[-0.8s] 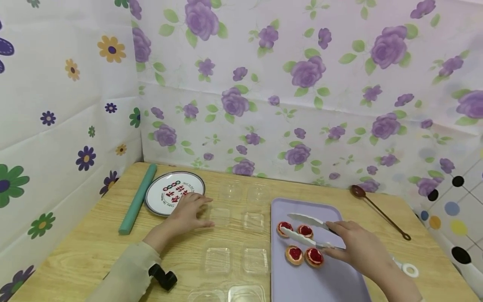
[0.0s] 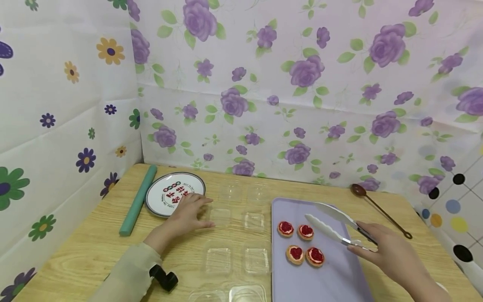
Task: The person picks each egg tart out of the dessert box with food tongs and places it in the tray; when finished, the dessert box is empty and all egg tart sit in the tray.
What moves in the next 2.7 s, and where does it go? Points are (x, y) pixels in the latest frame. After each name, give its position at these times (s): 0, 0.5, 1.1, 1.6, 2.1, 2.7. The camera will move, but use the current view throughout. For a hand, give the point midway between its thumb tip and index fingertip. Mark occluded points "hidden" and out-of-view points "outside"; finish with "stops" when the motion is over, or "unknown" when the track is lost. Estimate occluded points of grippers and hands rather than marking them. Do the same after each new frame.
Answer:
white-tipped metal food tongs: (343, 230) (364, 232) (376, 236) (382, 239) (386, 243) (385, 245)
right hand: (346, 234) (366, 237) (378, 241) (385, 245) (387, 249) (387, 251)

